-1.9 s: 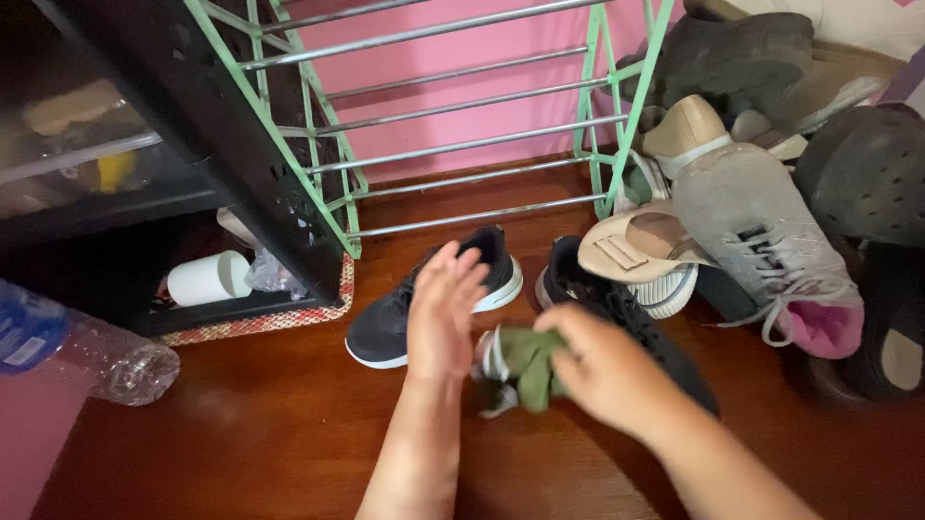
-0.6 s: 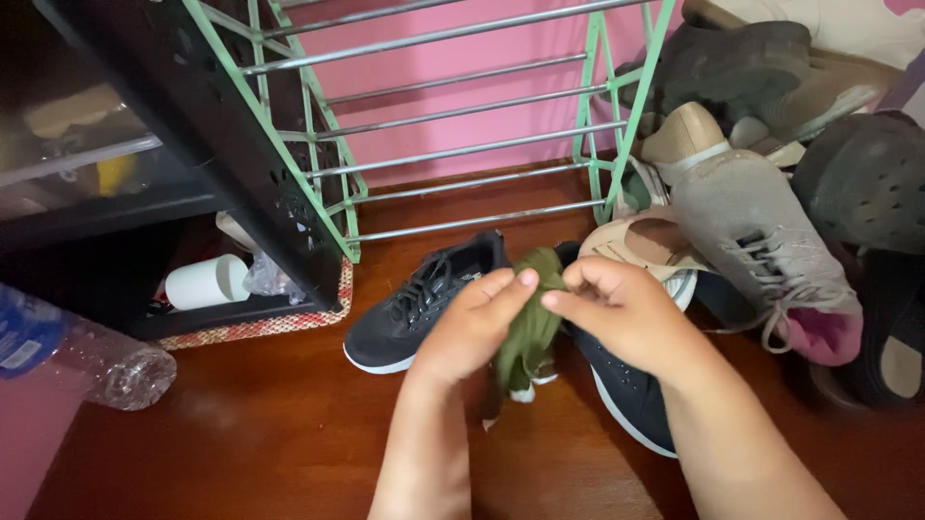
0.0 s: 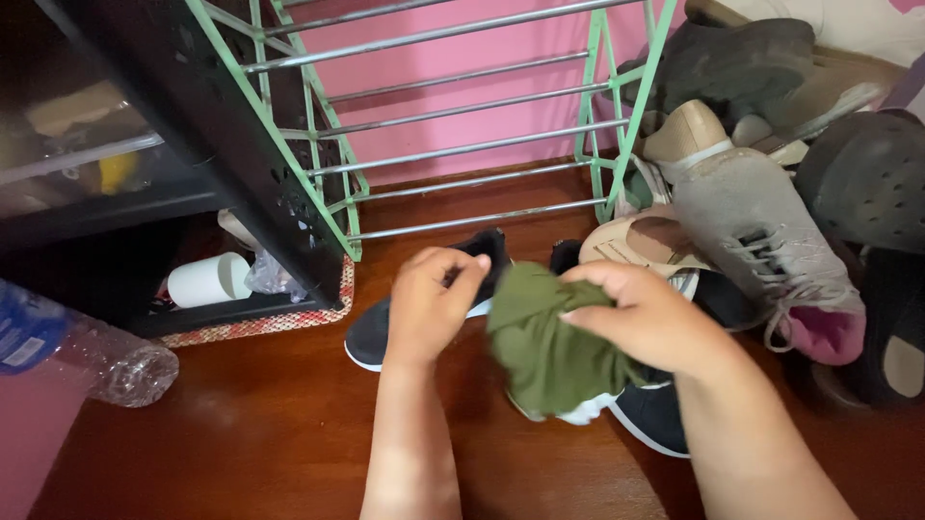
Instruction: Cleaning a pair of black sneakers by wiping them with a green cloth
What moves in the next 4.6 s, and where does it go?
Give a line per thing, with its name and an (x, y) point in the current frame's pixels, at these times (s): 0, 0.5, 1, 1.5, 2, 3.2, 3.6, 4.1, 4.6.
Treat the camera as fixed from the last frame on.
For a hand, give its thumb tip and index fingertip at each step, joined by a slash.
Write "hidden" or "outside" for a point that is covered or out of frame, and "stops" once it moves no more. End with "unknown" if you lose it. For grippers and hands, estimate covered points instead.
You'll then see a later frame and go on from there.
green cloth with white trim: (556, 347) (611, 276) (535, 269) (592, 279) (510, 360) (598, 305) (614, 284) (585, 300) (570, 269)
black sneaker with white sole: (422, 303) (464, 258) (499, 250) (491, 279) (460, 294) (503, 326) (508, 316) (523, 353) (523, 353)
left hand: (485, 265)/(477, 265) (479, 252)/(448, 243) (505, 250)/(480, 250) (454, 251)/(462, 235) (375, 241)/(394, 238) (420, 260)/(455, 275) (476, 248)/(461, 238) (503, 268)/(509, 277) (392, 236)/(402, 210)
right hand: (566, 320)/(551, 303) (647, 224)/(650, 200) (529, 315)/(534, 281) (600, 270)/(609, 226) (530, 367)/(520, 336) (617, 273)/(591, 236) (640, 232)/(626, 199) (625, 269)/(603, 203) (725, 203)/(734, 181)

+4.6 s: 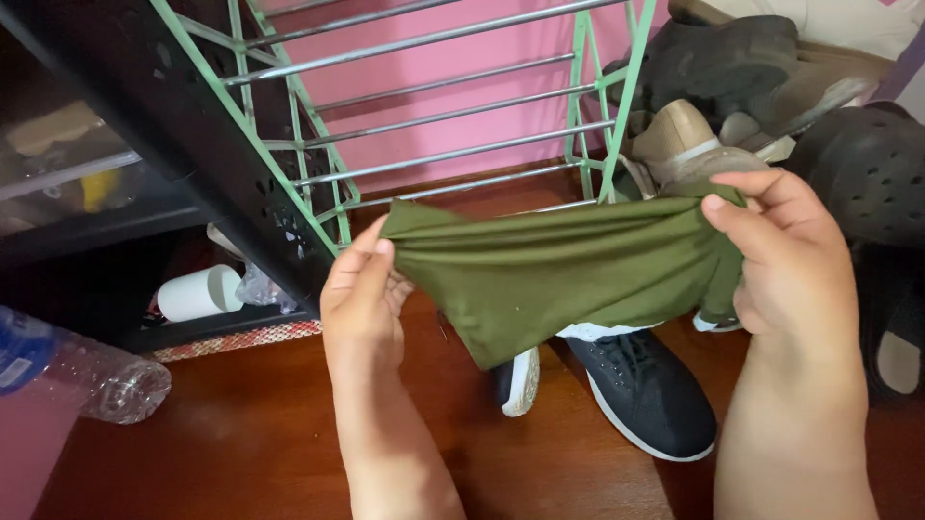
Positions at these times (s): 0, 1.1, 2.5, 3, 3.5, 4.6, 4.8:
green cloth with white trim: (564, 272) (561, 281) (589, 317) (569, 290) (555, 347) (559, 282) (608, 284)
left hand: (383, 242)/(393, 215) (361, 258)/(279, 206) (393, 260)/(408, 236) (572, 274)/(566, 238) (500, 266)/(508, 241) (511, 280)/(508, 256) (496, 262)/(497, 256)
right hand: (719, 202)/(727, 180) (766, 205)/(775, 170) (785, 195)/(766, 194) (645, 268)/(584, 249) (619, 354)/(583, 318) (601, 294)/(601, 271) (660, 229)/(622, 239)

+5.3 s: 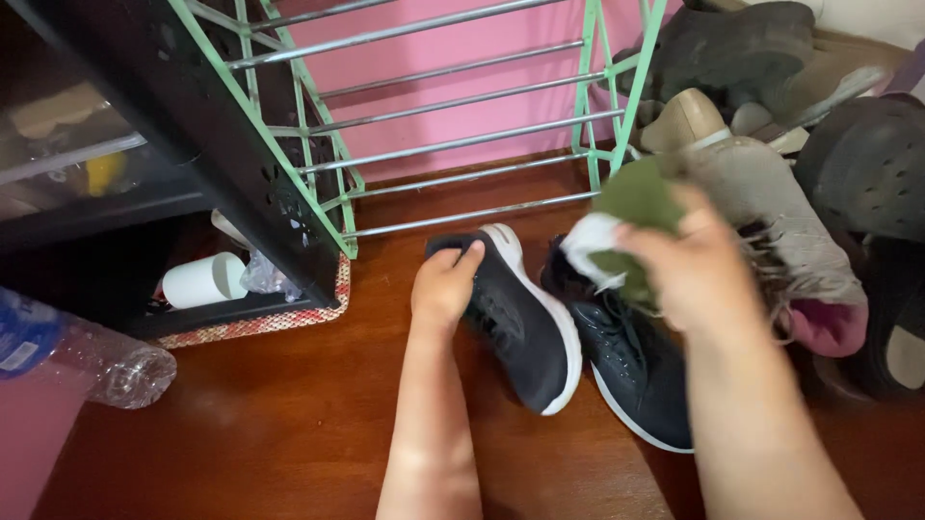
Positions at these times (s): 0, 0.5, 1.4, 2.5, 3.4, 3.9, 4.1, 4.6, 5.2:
green cloth with white trim: (624, 228) (512, 355) (533, 369) (503, 290) (497, 317) (643, 276) (590, 321) (521, 341) (553, 279)
black sneaker with white sole: (513, 318) (475, 277) (460, 291) (456, 322) (457, 320) (467, 315) (469, 318) (455, 312) (471, 315)
left hand: (479, 242)/(478, 261) (452, 230)/(446, 242) (412, 263)/(405, 246) (440, 287)/(432, 276) (457, 299)/(446, 270) (459, 291)/(450, 289) (448, 275)/(442, 279) (332, 353)/(385, 296) (443, 316)/(429, 294)
right hand: (624, 232)/(634, 190) (532, 355)/(521, 356) (555, 366)/(535, 359) (502, 291)/(504, 271) (489, 287)/(497, 292) (651, 217)/(647, 214) (554, 296)/(556, 288) (489, 320)/(513, 312) (565, 228)/(549, 229)

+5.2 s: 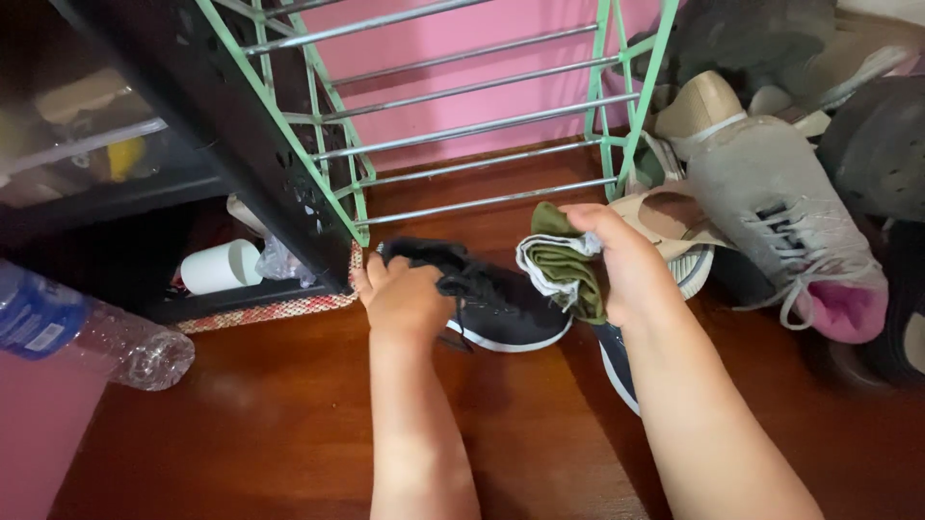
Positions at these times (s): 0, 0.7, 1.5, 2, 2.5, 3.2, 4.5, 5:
green cloth with white trim: (564, 263) (483, 256) (610, 194) (633, 195) (631, 184) (493, 254) (507, 211) (507, 213)
black sneaker with white sole: (480, 299) (482, 216) (484, 243) (503, 248) (514, 249) (482, 210) (470, 207) (458, 205)
left hand: (452, 301)/(438, 279) (432, 216)/(416, 230) (447, 205)/(435, 233) (461, 206)/(448, 230) (464, 208)/(447, 236) (414, 199)/(422, 236) (390, 206)/(434, 199) (380, 206)/(420, 194)
right hand: (577, 211)/(560, 213) (492, 275)/(473, 257) (625, 220)/(613, 187) (642, 211)/(628, 188) (649, 207)/(642, 173) (510, 296)/(489, 271) (530, 255)/(510, 231) (536, 258)/(515, 221)

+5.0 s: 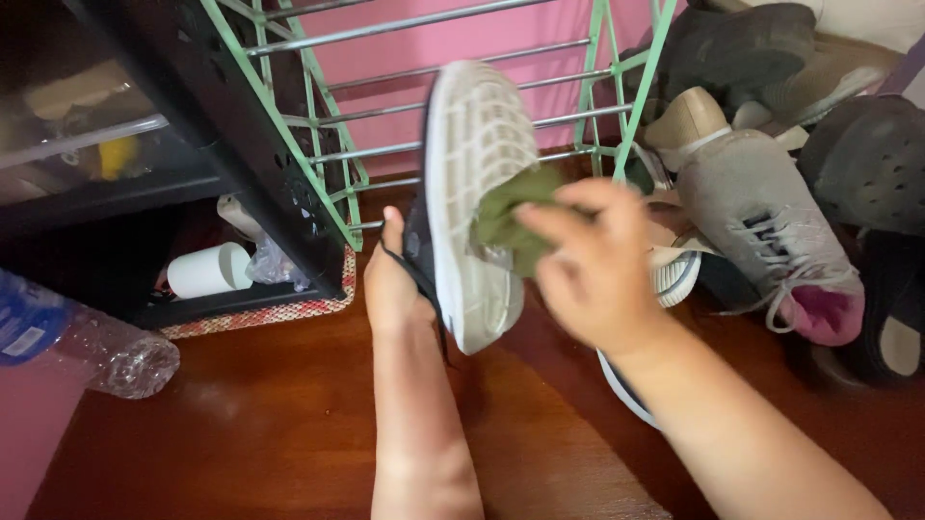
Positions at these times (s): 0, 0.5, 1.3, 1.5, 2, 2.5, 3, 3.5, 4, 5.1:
green cloth with white trim: (517, 217) (483, 294) (592, 241) (530, 300) (544, 342) (557, 345) (541, 334) (572, 363) (586, 337) (544, 293)
black sneaker with white sole: (465, 209) (478, 221) (466, 255) (477, 290) (500, 306) (512, 313) (504, 316) (514, 319) (515, 308) (518, 303)
left hand: (386, 210)/(424, 199) (415, 203)/(413, 226) (478, 262)/(440, 284) (468, 300)/(445, 292) (492, 299)/(481, 299) (498, 306)/(487, 307) (482, 305)/(457, 284) (458, 291)/(446, 248) (489, 275)/(481, 225) (525, 293)/(516, 242)
right hand: (544, 260)/(525, 224) (517, 321)/(492, 289) (603, 258)/(590, 235) (558, 318)/(541, 291) (559, 385)/(540, 343) (566, 380)/(556, 345) (552, 363)/(551, 347) (592, 397)/(576, 364) (601, 356)/(581, 307) (544, 320)/(541, 312)

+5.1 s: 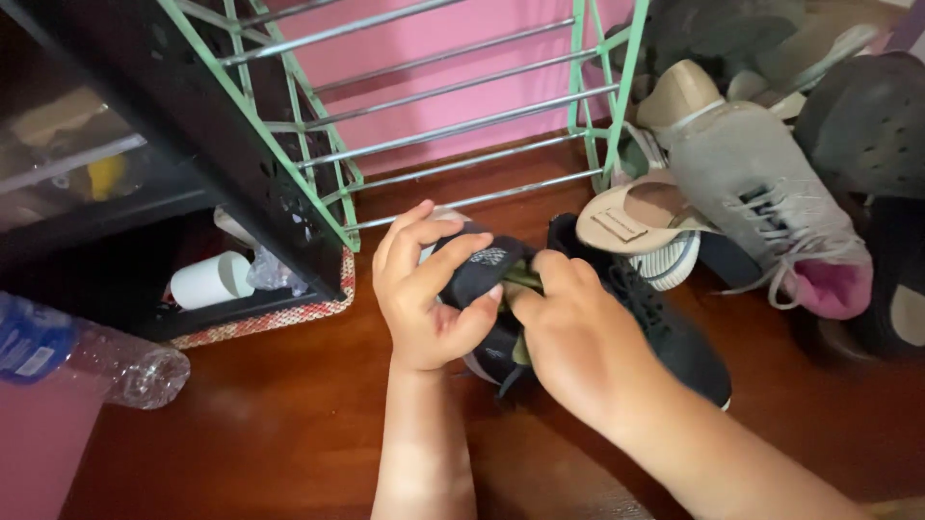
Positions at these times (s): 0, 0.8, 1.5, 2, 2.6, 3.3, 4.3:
green cloth with white trim: (522, 286) (524, 377) (539, 339) (542, 310) (530, 301) (569, 283) (517, 329)
black sneaker with white sole: (488, 300) (473, 312) (511, 338) (517, 336) stops
left hand: (498, 289)/(484, 238) (416, 264)/(411, 234) (471, 255)/(463, 230) (482, 300)/(485, 301) (479, 304)/(481, 306) (489, 302)/(488, 303) (484, 311)/(494, 297)
right hand: (523, 314)/(520, 306) (549, 410)/(523, 375) (547, 326)/(563, 322) (539, 297)/(541, 293) (543, 280)/(547, 267) (578, 266)/(585, 251) (517, 309)/(501, 282)

